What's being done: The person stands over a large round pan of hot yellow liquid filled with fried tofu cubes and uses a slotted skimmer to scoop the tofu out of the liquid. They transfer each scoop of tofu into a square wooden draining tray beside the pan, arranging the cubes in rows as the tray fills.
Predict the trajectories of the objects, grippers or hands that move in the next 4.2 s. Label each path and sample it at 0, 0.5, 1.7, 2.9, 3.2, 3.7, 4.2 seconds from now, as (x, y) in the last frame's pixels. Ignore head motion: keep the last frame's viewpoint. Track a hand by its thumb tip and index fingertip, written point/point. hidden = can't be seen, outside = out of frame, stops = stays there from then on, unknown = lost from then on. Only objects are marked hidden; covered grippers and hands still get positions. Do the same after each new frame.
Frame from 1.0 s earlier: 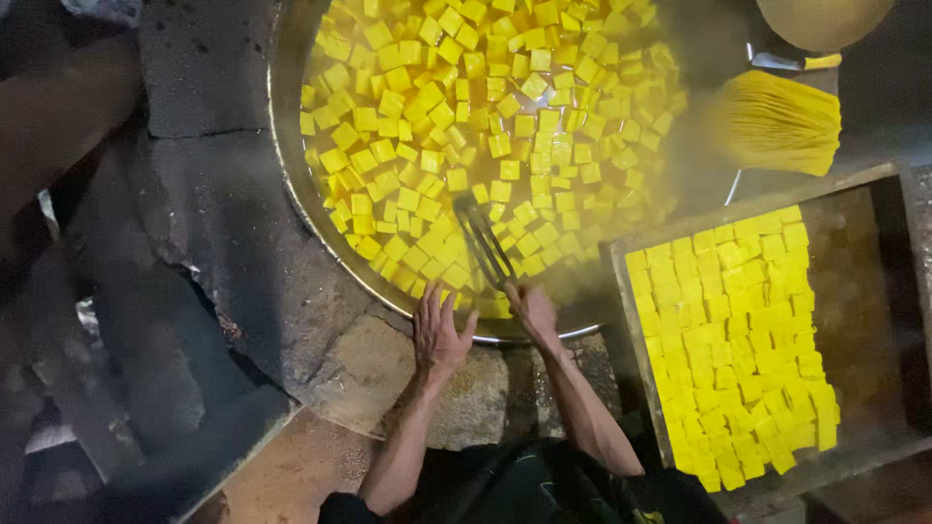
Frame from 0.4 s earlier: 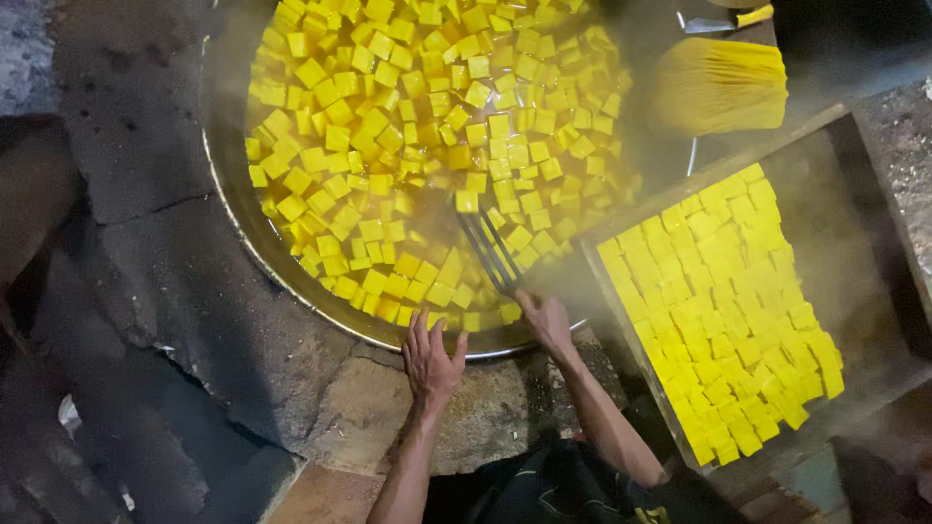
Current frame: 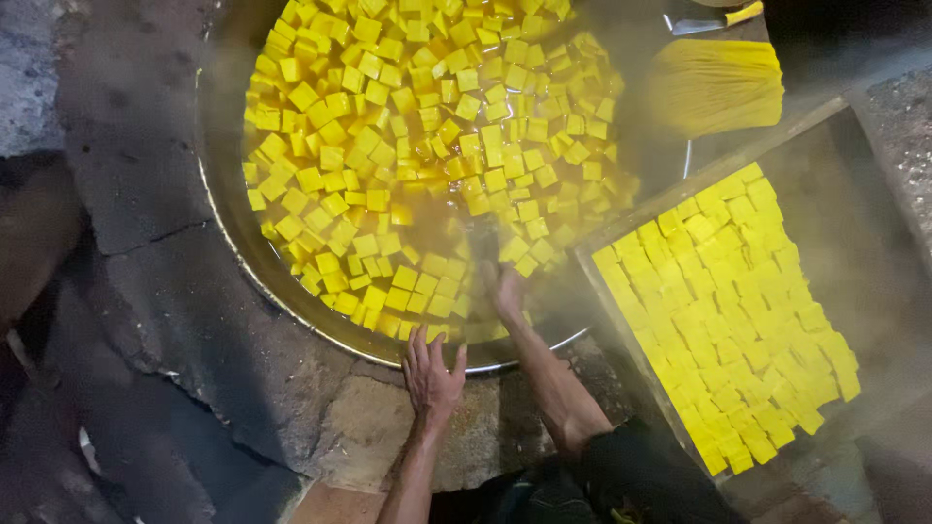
dark slotted skimmer: (485, 245) (485, 207) (566, 173) (830, 201) (611, 265) (525, 254) (499, 200)
row of yellow tofu cubes: hidden (478, 151) (560, 110) (784, 197) stops
left hand: (464, 349)/(440, 333) (461, 351)/(439, 335) (490, 336)/(473, 315) (673, 356)/(666, 322) (418, 249)/(370, 244) (469, 342)/(443, 320) (469, 344)/(446, 326)
right hand: (481, 251)/(492, 254) (487, 223)/(488, 236) (591, 243)/(575, 246) (807, 264)/(807, 260) (627, 274)/(618, 294) (542, 289)/(553, 301) (501, 213)/(508, 224)

